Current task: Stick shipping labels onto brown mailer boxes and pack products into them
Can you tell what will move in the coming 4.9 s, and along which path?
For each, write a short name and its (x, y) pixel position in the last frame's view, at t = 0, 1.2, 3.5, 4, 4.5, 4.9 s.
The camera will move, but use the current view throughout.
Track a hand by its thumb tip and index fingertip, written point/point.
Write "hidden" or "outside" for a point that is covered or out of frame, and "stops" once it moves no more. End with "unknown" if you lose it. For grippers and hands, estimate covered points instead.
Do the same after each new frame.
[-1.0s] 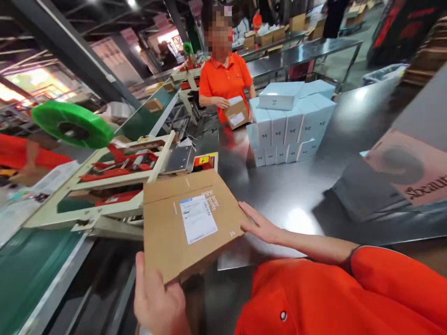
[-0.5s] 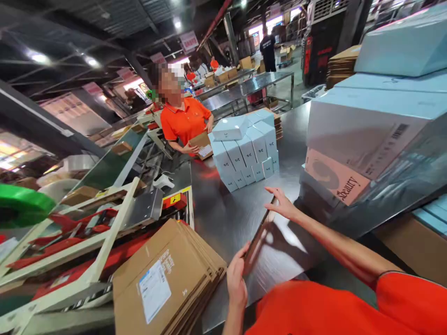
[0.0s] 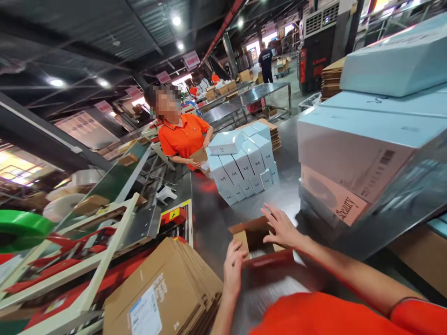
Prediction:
brown mailer box: (264, 256) (251, 224) hidden (262, 257) stops
light blue product box: (395, 60) hidden (395, 56) (241, 197) (246, 216) (246, 216)
left hand: (240, 250)/(246, 253) (229, 228)/(225, 218) unknown
right hand: (261, 244)/(259, 213) (285, 223)/(279, 209) (391, 69)/(402, 48) (270, 205)/(265, 202) (267, 226)/(260, 222) (266, 226)/(258, 219)

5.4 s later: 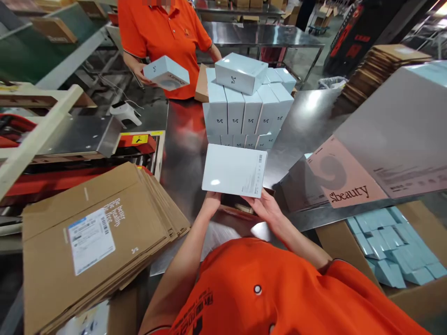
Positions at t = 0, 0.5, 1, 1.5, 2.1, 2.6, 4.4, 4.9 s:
brown mailer box: (240, 208) (242, 214) (251, 205) (252, 202) (148, 151) hidden hidden hidden
brown mailer box: (92, 240) (92, 240) (92, 240) (92, 240) (103, 237) hidden (227, 208) (246, 205)
light blue product box: (234, 170) (242, 190) (252, 201) hidden hidden hidden hidden hidden
light blue product box: (404, 130) (404, 130) (404, 130) (404, 130) (404, 130) (404, 130) (404, 130) (421, 134)
left hand: (222, 186)/(224, 180) (218, 184)/(222, 180) (236, 212)/(239, 214) (242, 191)/(222, 182) (38, 310)/outside unknown
right hand: (260, 184)/(252, 181) (266, 206)/(265, 189) (264, 196)/(271, 178) (268, 216)/(268, 200) (161, 159)/(161, 143) (195, 216)/(196, 195) (249, 220)/(246, 224) outside

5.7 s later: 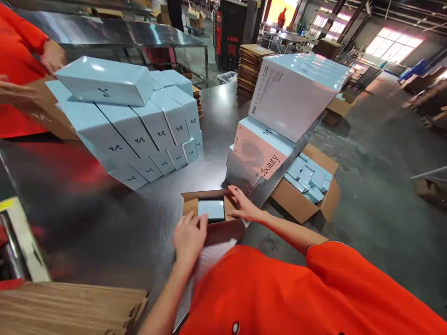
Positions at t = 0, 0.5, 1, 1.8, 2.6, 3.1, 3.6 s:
brown mailer box: (211, 214) (210, 215) (114, 218) hidden hidden hidden hidden
brown mailer box: (66, 315) (66, 315) (66, 315) outside (200, 245) (211, 255) (186, 259)
left hand: (200, 217)/(199, 220) (206, 206)/(198, 191) outside outside (182, 258)/(172, 246) (190, 281)/(178, 268) (139, 275)/(136, 259)
right hand: (227, 215)/(227, 186) (231, 207)/(224, 202) (131, 225)/(113, 203) (143, 283)/(127, 253) (207, 224)/(203, 204) (208, 208)/(214, 213) (252, 189)/(248, 172)

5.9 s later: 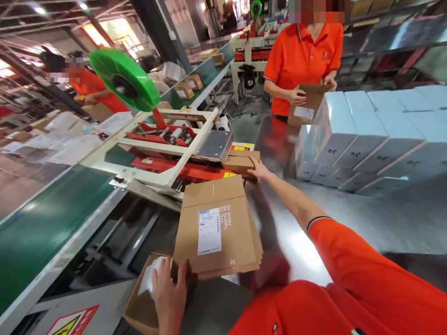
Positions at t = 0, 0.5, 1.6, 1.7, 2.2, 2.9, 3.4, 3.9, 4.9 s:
brown mailer box: (213, 226) (257, 234) (346, 290) (341, 297) (317, 259) (344, 286) (363, 297) (362, 290) (271, 179)
brown mailer box: hidden (206, 228) (206, 228) (206, 228) (206, 228) (206, 228) (206, 228) (206, 228) (214, 237)
light blue product box: hidden hidden hidden hidden hidden (432, 294) (370, 299) hidden hidden
left hand: (182, 263)/(172, 256) (230, 261)/(228, 245) (327, 262)/(315, 245) (321, 275)/(309, 254) (298, 228)/(296, 219) (325, 238)/(325, 230) (357, 299)/(353, 282) (352, 264)/(348, 241) (188, 248)/(172, 241)

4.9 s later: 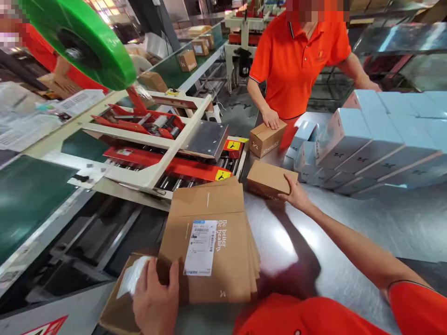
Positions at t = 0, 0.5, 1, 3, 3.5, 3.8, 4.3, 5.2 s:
brown mailer box: (271, 180) (229, 154) hidden hidden hidden hidden hidden hidden
brown mailer box: (206, 244) (257, 255) (326, 270) (337, 282) (361, 311) (356, 305) (302, 225) hidden
brown mailer box: hidden hidden (229, 224) (229, 224) (229, 224) (229, 224) (229, 224) (287, 271)
light blue product box: hidden hidden hidden outside (374, 314) (374, 314) hidden hidden

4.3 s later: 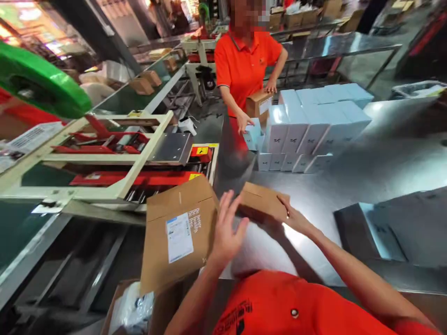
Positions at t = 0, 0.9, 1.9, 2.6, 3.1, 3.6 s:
brown mailer box: (179, 234) (233, 233) (319, 234) (301, 236) (310, 250) (330, 270)
light blue product box: (384, 237) (384, 237) (384, 237) (384, 237) (371, 225) (351, 255)
left hand: (243, 218)/(240, 199) (212, 254)/(212, 234) (280, 226)/(268, 208) (251, 217)/(251, 207) (265, 223)/(263, 210) (284, 216)/(283, 208)
right hand: (275, 218)/(278, 198) (258, 232)/(257, 214) (319, 228)/(316, 216) (317, 254)/(306, 247) (358, 236)/(363, 221) (391, 299)/(370, 268)

